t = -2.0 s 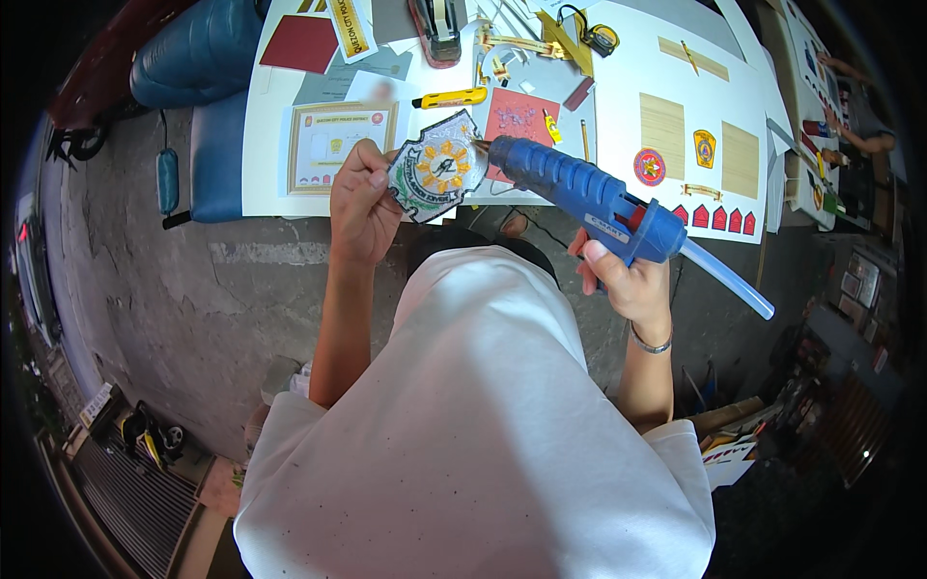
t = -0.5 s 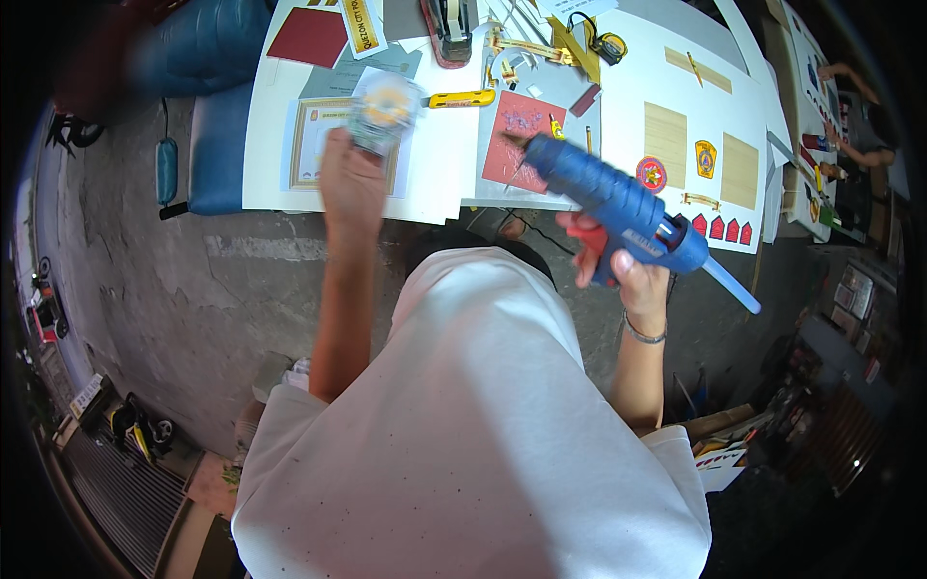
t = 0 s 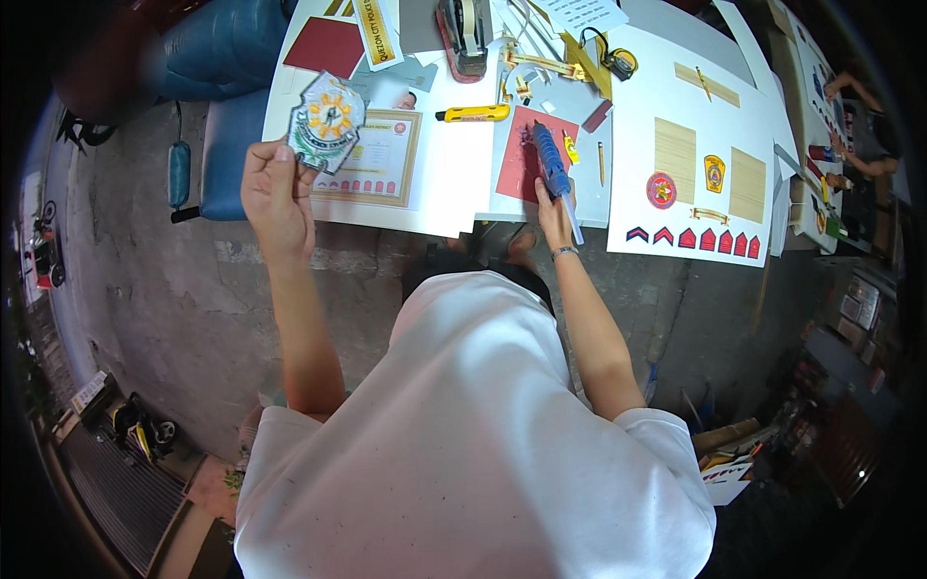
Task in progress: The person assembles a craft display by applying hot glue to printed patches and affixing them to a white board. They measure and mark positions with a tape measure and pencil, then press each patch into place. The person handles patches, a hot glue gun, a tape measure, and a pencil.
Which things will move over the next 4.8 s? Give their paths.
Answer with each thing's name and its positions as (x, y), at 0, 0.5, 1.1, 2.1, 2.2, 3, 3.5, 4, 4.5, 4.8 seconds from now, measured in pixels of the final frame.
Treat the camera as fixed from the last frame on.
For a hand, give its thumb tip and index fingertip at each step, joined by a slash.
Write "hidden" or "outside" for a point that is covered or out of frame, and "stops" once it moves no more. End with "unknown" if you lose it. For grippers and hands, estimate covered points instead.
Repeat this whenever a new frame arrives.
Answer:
red and yellow shield-shaped police patch: (327, 122) (445, 135) (745, 289) (749, 206) (746, 201) (703, 133) (646, 67) stops
blue hot glue gun: (552, 166) (548, 178) (518, 168) stops
left hand: (273, 152)/(278, 150) (402, 149)/(401, 147) (719, 306)/(724, 304) (731, 209)/(729, 198) (721, 185)/(717, 178) (685, 115)/(683, 112) (633, 46)/(629, 49) (626, 44)/(621, 48) stops
right hand: (537, 181)/(550, 181) (556, 220)/(579, 208) (756, 296)/(751, 299) (761, 213)/(758, 217) (758, 204)/(756, 208) (716, 135)/(714, 137) (659, 67)/(657, 74) stops

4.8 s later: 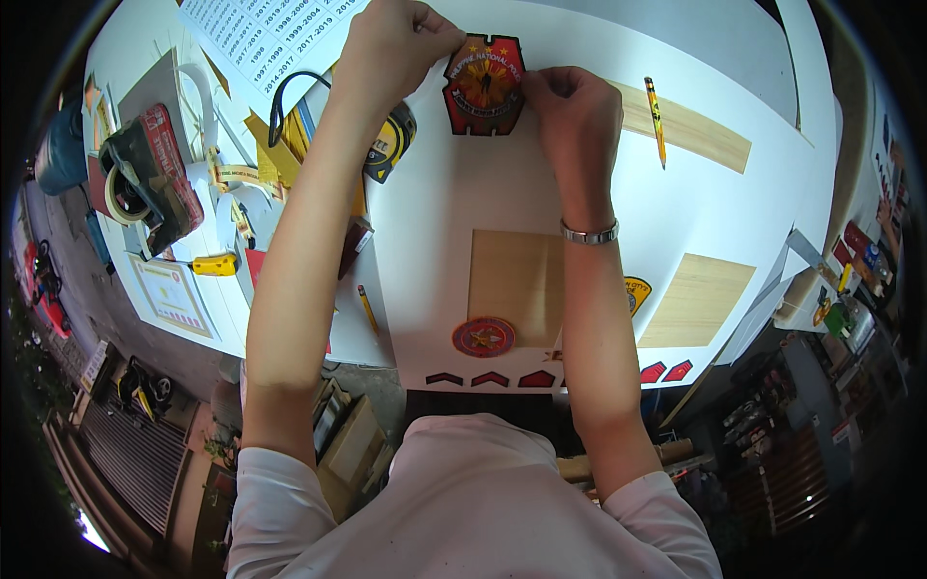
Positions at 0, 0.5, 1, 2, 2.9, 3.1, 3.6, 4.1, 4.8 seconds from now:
left hand: (455, 39)/(437, 41) (466, 48)/(442, 53) (467, 47)/(442, 52) (475, 117)/(486, 66) (474, 121)/(486, 57) (471, 122)/(485, 54) (473, 124)/(479, 60) (475, 123)/(481, 59) (450, 136)/(470, 79)
right hand: (526, 74)/(538, 85) (525, 79)/(533, 91) (525, 78)/(535, 89) (508, 109)/(508, 50) (510, 115)/(495, 61) (507, 115)/(491, 63) (507, 115)/(492, 64) (510, 115)/(493, 64) (507, 144)/(500, 95)

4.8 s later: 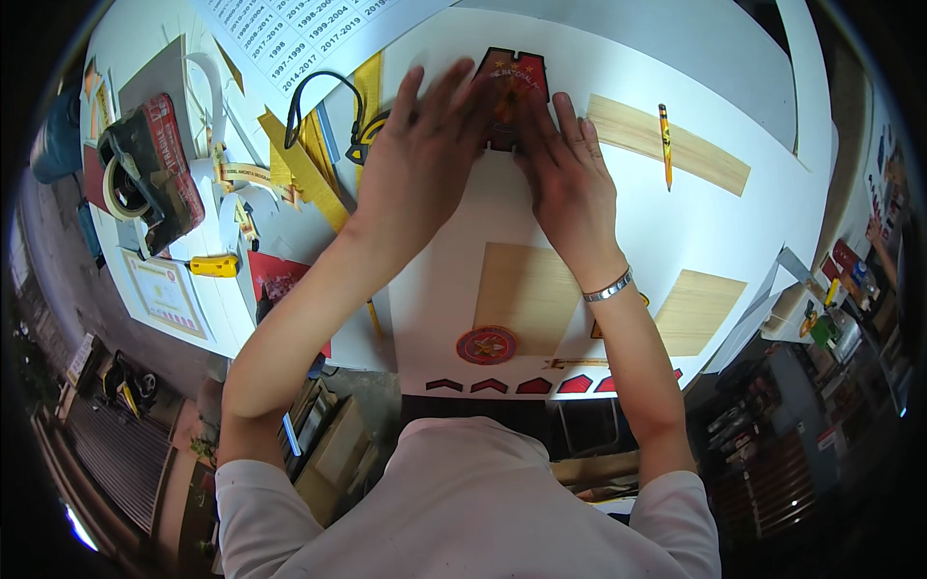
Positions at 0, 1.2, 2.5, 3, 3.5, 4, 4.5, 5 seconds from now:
yellow and black tape measure: (369, 139) (369, 139) (369, 139) (361, 169) (334, 188) (320, 203) stops
left hand: (467, 147)/(492, 91) (500, 212)/(492, 144) (489, 230)/(471, 173) (412, 171)/(378, 105) (370, 201)/(344, 137) (442, 181)/(433, 120) (477, 202)/(472, 141) (480, 147)/(497, 88)
right hand: (521, 158)/(519, 110) (530, 179)/(522, 136) (446, 57)/outside (453, 41)/outside (437, 49)/outside (542, 122)/(554, 72) (513, 150)/(521, 105) (521, 155)/(530, 108)

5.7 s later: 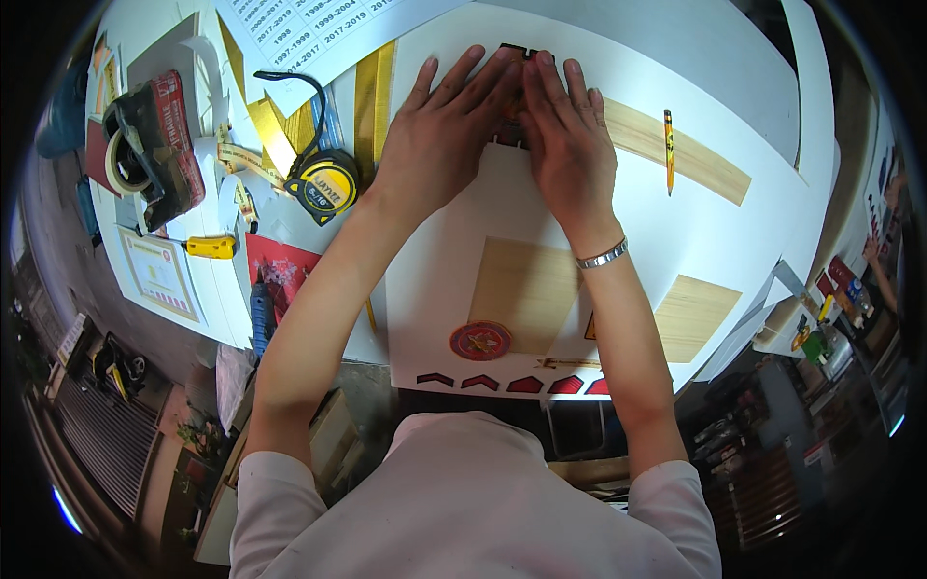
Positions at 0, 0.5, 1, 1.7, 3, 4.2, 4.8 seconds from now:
left hand: (484, 122)/(518, 71) (483, 110)/(522, 58) (481, 112)/(520, 57) (486, 114)/(524, 61) (479, 84)/(510, 50) (473, 135)/(497, 80) (481, 121)/(503, 75)
right hand: (527, 112)/(527, 65) (535, 119)/(534, 76) (537, 90)/(539, 53) (543, 131)/(550, 88) (494, 167)/(491, 116) (518, 136)/(519, 95) (516, 138)/(520, 97)

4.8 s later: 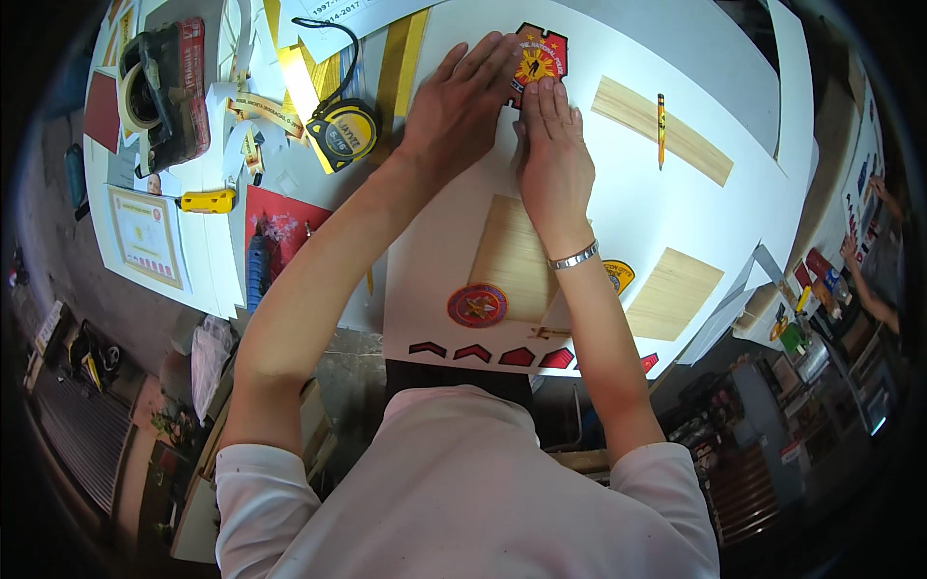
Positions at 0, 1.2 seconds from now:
right hand: (525, 108)/(531, 73) (534, 127)/(541, 92)

